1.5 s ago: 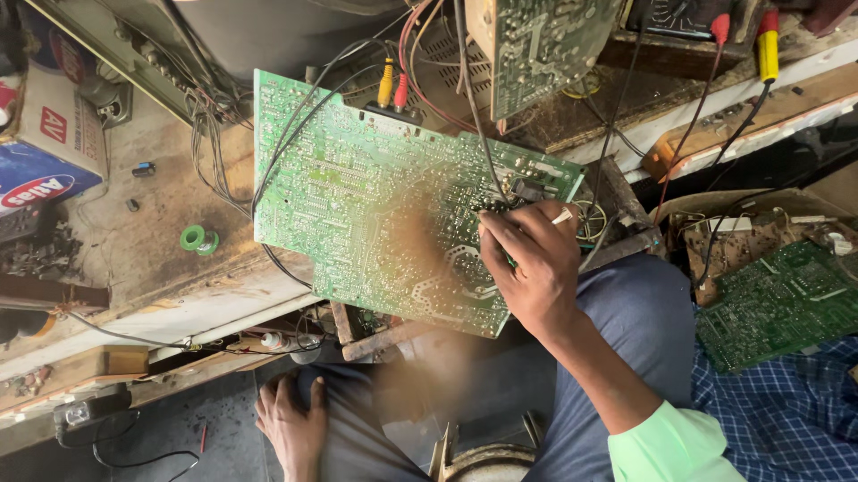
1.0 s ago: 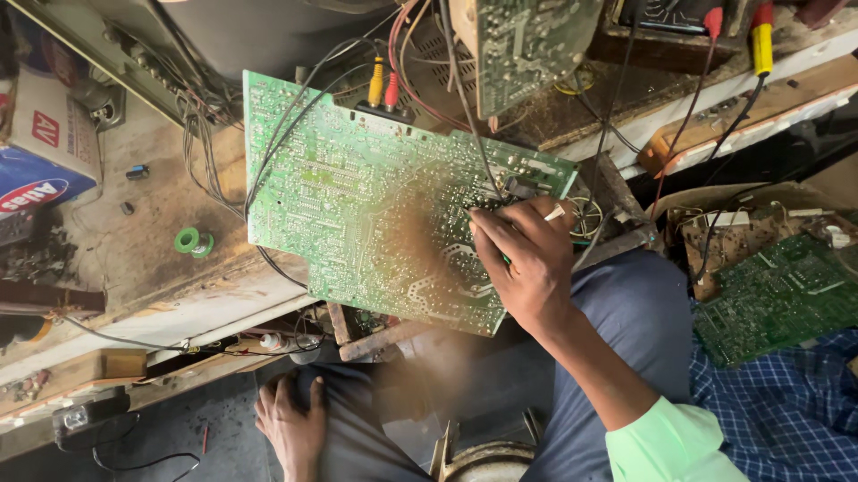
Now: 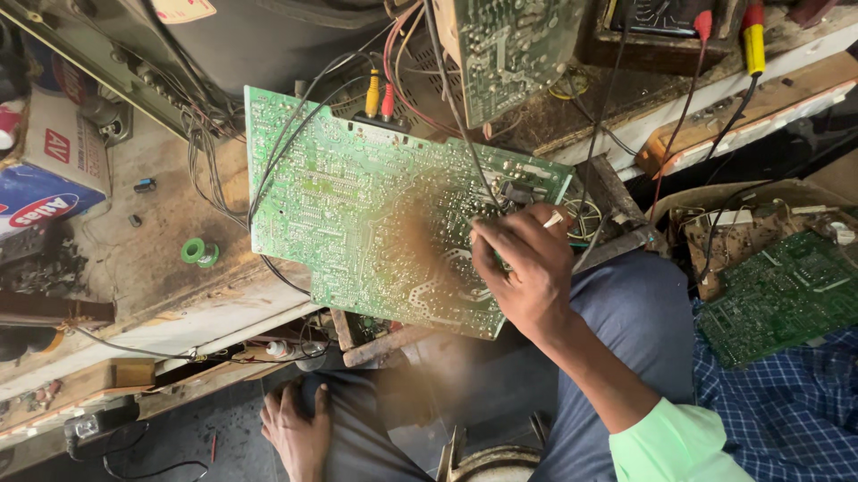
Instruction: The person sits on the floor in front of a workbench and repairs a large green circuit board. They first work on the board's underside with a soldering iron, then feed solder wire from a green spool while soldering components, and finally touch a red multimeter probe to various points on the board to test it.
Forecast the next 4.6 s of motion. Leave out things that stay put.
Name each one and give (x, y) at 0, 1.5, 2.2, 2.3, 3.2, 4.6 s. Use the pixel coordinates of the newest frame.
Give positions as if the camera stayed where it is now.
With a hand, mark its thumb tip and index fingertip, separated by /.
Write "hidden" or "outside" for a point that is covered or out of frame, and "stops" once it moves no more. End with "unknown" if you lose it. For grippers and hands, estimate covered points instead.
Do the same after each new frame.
small green screwdriver with white end: (516, 238) (498, 235) (498, 231) (498, 233) (491, 253) (497, 247)
right hand: (480, 234)/(477, 218) (458, 230)/(457, 213) (460, 229)/(458, 216) stops

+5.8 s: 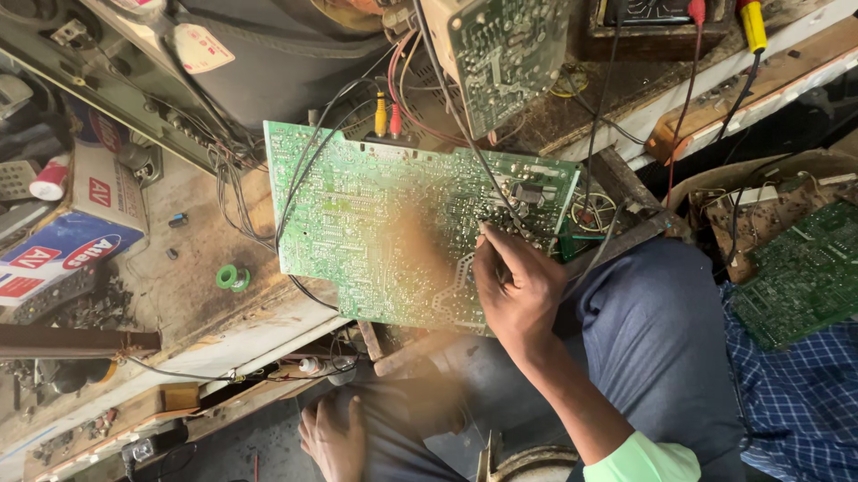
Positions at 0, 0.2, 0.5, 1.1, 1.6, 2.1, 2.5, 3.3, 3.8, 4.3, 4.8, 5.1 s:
left hand: (359, 390)/(329, 381) (364, 387)/(333, 378) (363, 390)/(333, 379) (368, 387)/(338, 374) (369, 378)/(340, 368) (368, 378)/(340, 367) (367, 381)/(339, 369) (361, 379)/(332, 370) stops
right hand: (485, 243)/(487, 222) (490, 243)/(494, 220) (489, 242)/(494, 220) (496, 242)/(502, 219) (492, 241)/(493, 218) (490, 237)/(494, 215) (491, 241)/(494, 218) (478, 241)/(479, 219) (476, 241)/(480, 220) (471, 240)/(475, 221) (472, 238)/(475, 220) (468, 242)/(466, 220)

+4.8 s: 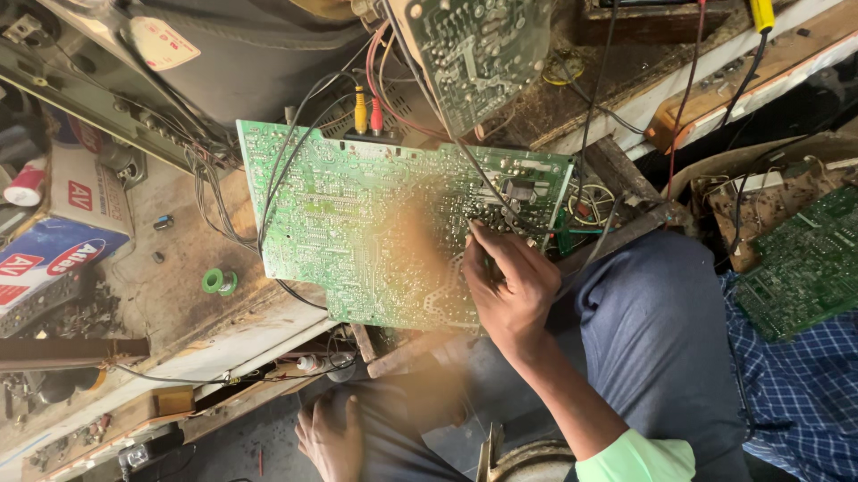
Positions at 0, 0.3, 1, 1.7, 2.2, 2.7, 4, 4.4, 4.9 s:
right hand: (475, 240)/(477, 220) (470, 244)/(467, 220) (476, 238)/(477, 216) (482, 240)/(484, 220) (476, 243)/(477, 220) (478, 242)/(479, 219) (471, 241)/(472, 219) (468, 244)/(468, 222) (460, 249)/(458, 231)

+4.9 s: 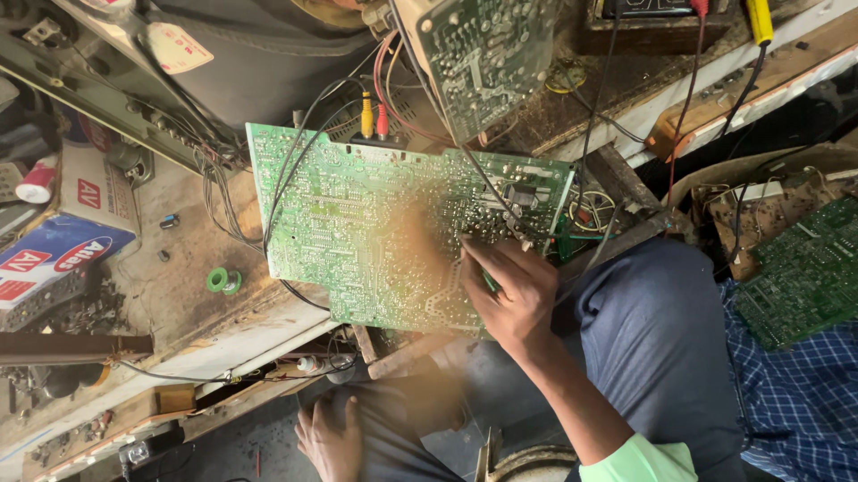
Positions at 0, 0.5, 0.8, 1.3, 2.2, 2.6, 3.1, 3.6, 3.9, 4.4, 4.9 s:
green solder wire spool: (223, 281) (223, 281) (223, 281) (223, 281) (223, 281) (223, 281) (223, 281) (223, 281) (223, 281) (223, 281) (252, 337)
small green screwdriver with white end: (492, 281) hidden hidden hidden hidden hidden hidden (502, 314) (737, 287) (676, 270) (627, 242)
left hand: (357, 390)/(324, 381) (356, 392)/(325, 381) (358, 390)/(328, 379) (353, 390)/(323, 380) (354, 391)/(322, 383) (353, 391)/(322, 383) (352, 394)/(319, 385) (348, 404)/(321, 403) (266, 428)/(247, 424) (191, 357)/(165, 355) (151, 378)/(165, 363)
right hand: (471, 248)/(470, 230) (479, 242)/(481, 221) (482, 243)/(481, 223) (477, 241)/(480, 221) (477, 243)/(478, 223) (479, 243)/(481, 222) (470, 249)/(470, 227) (473, 287)/(471, 270) (686, 264)/(695, 248) (653, 255)/(655, 235) (639, 228)/(638, 212)

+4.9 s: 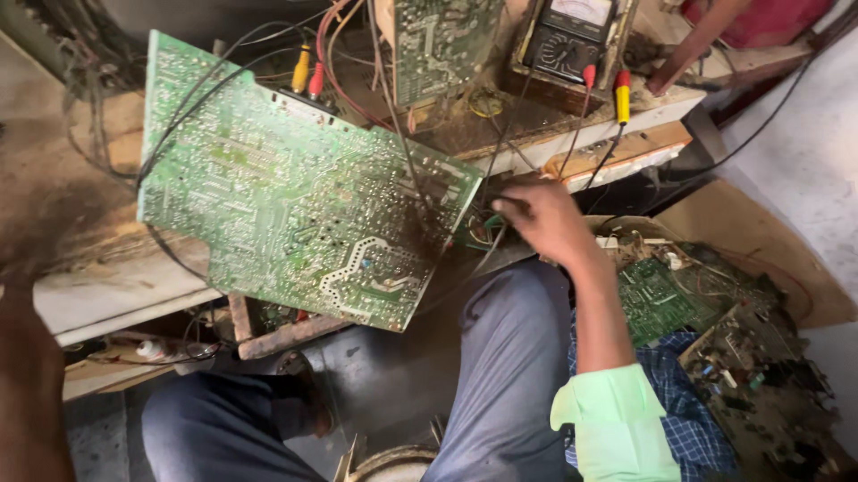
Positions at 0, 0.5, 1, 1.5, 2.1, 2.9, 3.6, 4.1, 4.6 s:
green solder wire spool: (115, 270) (143, 338) (216, 341) (236, 353) (296, 299) (402, 315) (353, 242) stops
soldering iron with yellow and red handle: (622, 80) (618, 80) (579, 88) (523, 105) (605, 287) (425, 296) (427, 285) (423, 281) (417, 282)
small green screwdriver with white end: (493, 221) (466, 211) (466, 211) (466, 211) hidden hidden hidden hidden hidden
left hand: (12, 256)/(29, 247) (128, 335)/(146, 328) (241, 322)/(239, 312) (264, 323)/(263, 316) (285, 292)/(276, 290) (374, 328)/(364, 319) (310, 251)/(295, 244) stops
right hand: (502, 206)/(503, 196) (619, 131)/(612, 89) (595, 105)/(596, 82) (531, 104)/(529, 100) (649, 298)/(618, 286) (433, 325)/(435, 308) (441, 300)/(448, 262) (437, 296)/(442, 260) (430, 298)/(434, 264)

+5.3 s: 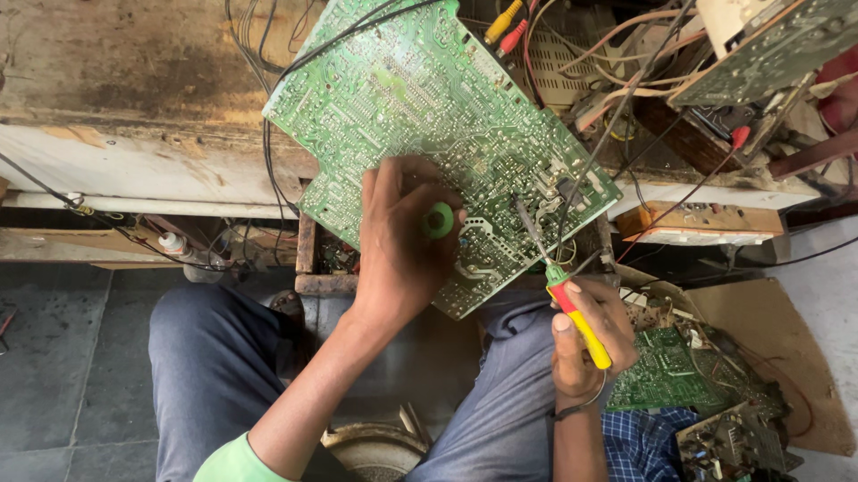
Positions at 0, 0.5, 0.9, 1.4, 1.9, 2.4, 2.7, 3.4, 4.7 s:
green solder wire spool: (437, 220) (438, 216) (438, 215) (443, 215) (446, 214) (447, 212) (449, 212) (449, 212) (198, 292)
left hand: (458, 219)/(452, 205) (460, 214)/(453, 201) (460, 213)/(452, 201) (465, 215)/(457, 204) (466, 214)/(459, 202) (467, 211)/(462, 199) (470, 210)/(462, 198) (469, 210)/(464, 197) (228, 269)/(216, 272)

